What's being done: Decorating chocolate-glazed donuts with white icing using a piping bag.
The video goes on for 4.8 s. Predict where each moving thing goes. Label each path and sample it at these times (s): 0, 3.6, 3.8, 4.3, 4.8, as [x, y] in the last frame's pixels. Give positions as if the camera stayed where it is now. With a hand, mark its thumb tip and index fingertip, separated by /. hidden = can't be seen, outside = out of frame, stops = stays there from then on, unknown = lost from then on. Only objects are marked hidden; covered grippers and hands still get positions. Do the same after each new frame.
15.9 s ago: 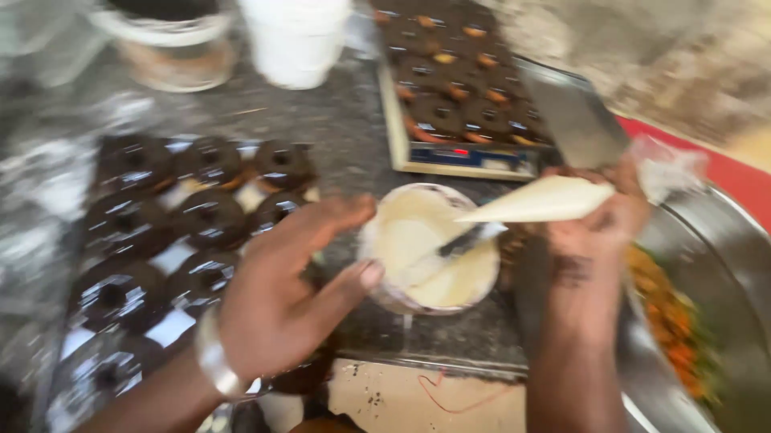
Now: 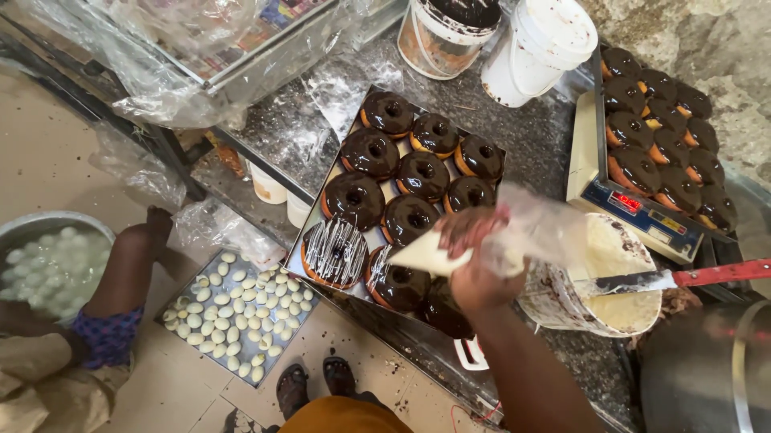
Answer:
piping bag of white icing: [472, 247] [512, 269] [519, 259] [508, 294] [587, 268]
right hand: [519, 230]/[477, 244] [565, 258]/[530, 278] [568, 263]/[529, 279] [576, 267]/[530, 276] [675, 237]/[633, 258]

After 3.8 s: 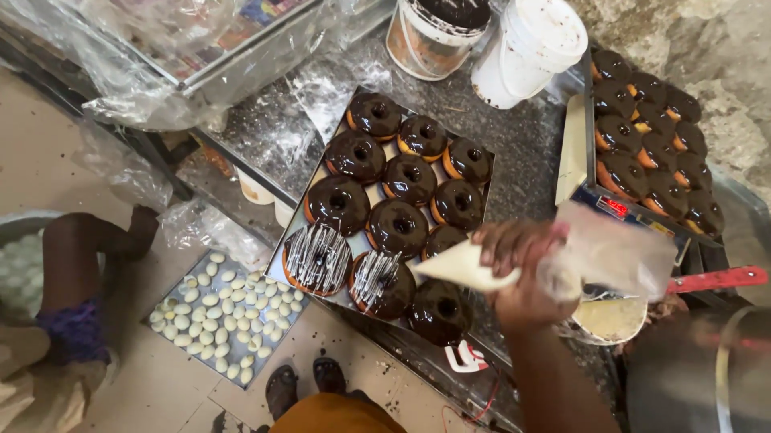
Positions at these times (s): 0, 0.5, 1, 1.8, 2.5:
piping bag of white icing: [506, 262] [495, 298] [574, 271] [731, 342] [734, 338]
right hand: [555, 267]/[515, 282] [563, 271]/[517, 280] [661, 240]/[620, 261] outside outside

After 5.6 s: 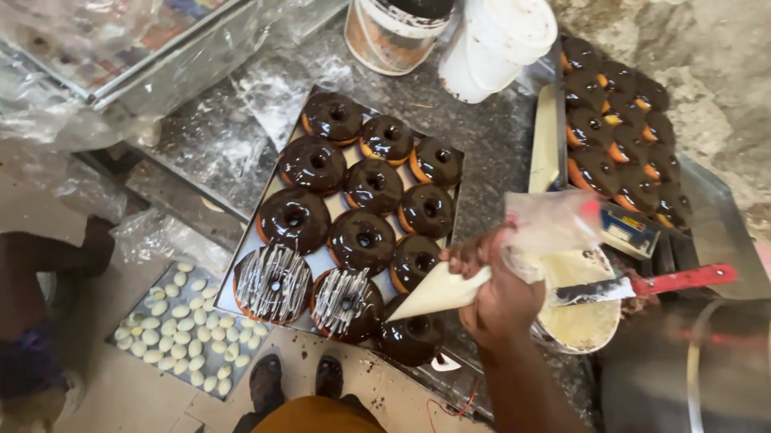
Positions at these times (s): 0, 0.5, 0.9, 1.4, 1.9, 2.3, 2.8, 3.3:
piping bag of white icing: [479, 272] [531, 281] [583, 323] [629, 346] [620, 283] [648, 253] [594, 144] outside
right hand: [505, 237]/[489, 255] [566, 246]/[546, 254] [613, 306]/[589, 326] [623, 330]/[642, 278] [614, 365]/[697, 296] [575, 356]/[583, 311] [516, 364]/[539, 326] [292, 179]/[274, 159]

